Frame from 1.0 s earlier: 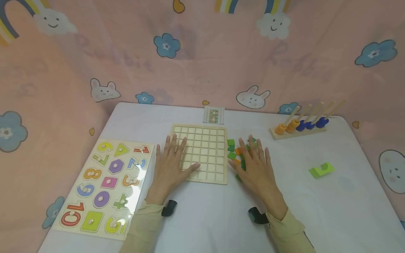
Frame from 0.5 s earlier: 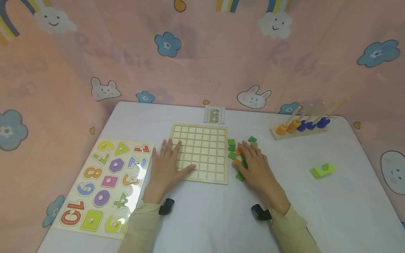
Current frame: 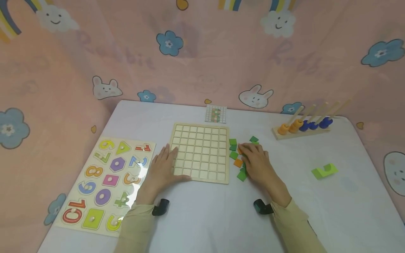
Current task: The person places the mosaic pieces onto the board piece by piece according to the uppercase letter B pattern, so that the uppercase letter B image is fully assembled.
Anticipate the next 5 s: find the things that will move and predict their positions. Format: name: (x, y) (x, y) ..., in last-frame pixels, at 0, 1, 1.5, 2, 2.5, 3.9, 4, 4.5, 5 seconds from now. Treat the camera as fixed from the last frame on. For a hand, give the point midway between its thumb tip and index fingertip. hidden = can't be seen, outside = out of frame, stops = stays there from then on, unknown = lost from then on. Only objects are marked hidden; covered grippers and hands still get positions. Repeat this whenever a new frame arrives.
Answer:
orange square tile: (240, 151) (233, 151) (203, 149) (193, 139) (192, 135) stops
right hand: (245, 151) (235, 150) (208, 147) (200, 138) (199, 134) (218, 135) (223, 135) (239, 140) (241, 141)

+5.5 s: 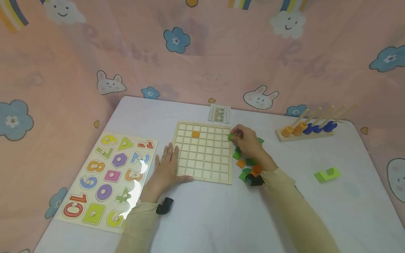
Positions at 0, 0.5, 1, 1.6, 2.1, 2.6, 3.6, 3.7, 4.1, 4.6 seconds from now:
green square tile: (231, 138) (218, 136) (211, 136) (209, 134) (204, 135) stops
right hand: (237, 136) (225, 135) (218, 135) (215, 132) (211, 133) (209, 134) (236, 141) (239, 143) (244, 146) (243, 146)

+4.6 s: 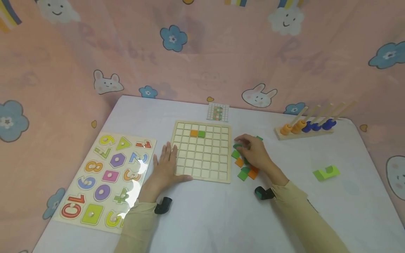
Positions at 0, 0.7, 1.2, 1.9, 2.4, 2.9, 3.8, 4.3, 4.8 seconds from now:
dark green quarter-circle tile: (237, 146) (215, 141) (210, 137) stops
right hand: (242, 145) (222, 140) (217, 137) (215, 135) (215, 135) (219, 136) (252, 142) (253, 149) (250, 146)

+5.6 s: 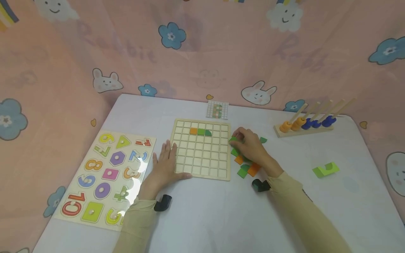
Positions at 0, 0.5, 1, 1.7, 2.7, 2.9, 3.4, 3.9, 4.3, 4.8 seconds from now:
green square tile: (234, 140) (207, 142) (197, 138) (192, 137) stops
orange square tile: (239, 160) (239, 160) (239, 160) (239, 160) (239, 160) (239, 160) (239, 160) (244, 153) (247, 152) (240, 145)
right hand: (237, 140) (214, 140) (205, 137) (200, 136) (222, 144) (229, 149) (239, 154) (245, 153) (248, 154) (240, 147)

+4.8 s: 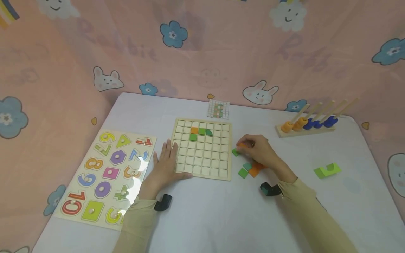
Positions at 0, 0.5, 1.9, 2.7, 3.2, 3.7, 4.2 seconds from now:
orange square tile: (241, 145) (217, 141) (209, 139) stops
orange square tile: (263, 154) (263, 154) hidden (265, 155) (259, 156) (251, 155) (233, 145)
right hand: (241, 147) (223, 139) (240, 144) (263, 155) (263, 153) (257, 157) (238, 145)

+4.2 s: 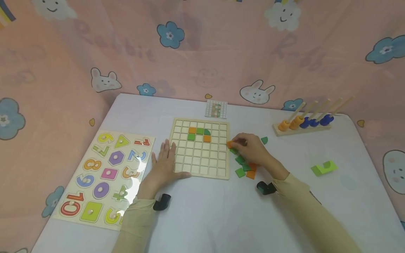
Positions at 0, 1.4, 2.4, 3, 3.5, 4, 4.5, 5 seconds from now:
orange square tile: (230, 144) (191, 144) stops
green square tile: (249, 147) (249, 147) (249, 147) (249, 147) (243, 151) (243, 151) (243, 158) (241, 159)
right hand: (236, 144) (198, 144) (222, 139) (244, 150) (245, 151) (245, 152) (244, 159) (242, 159)

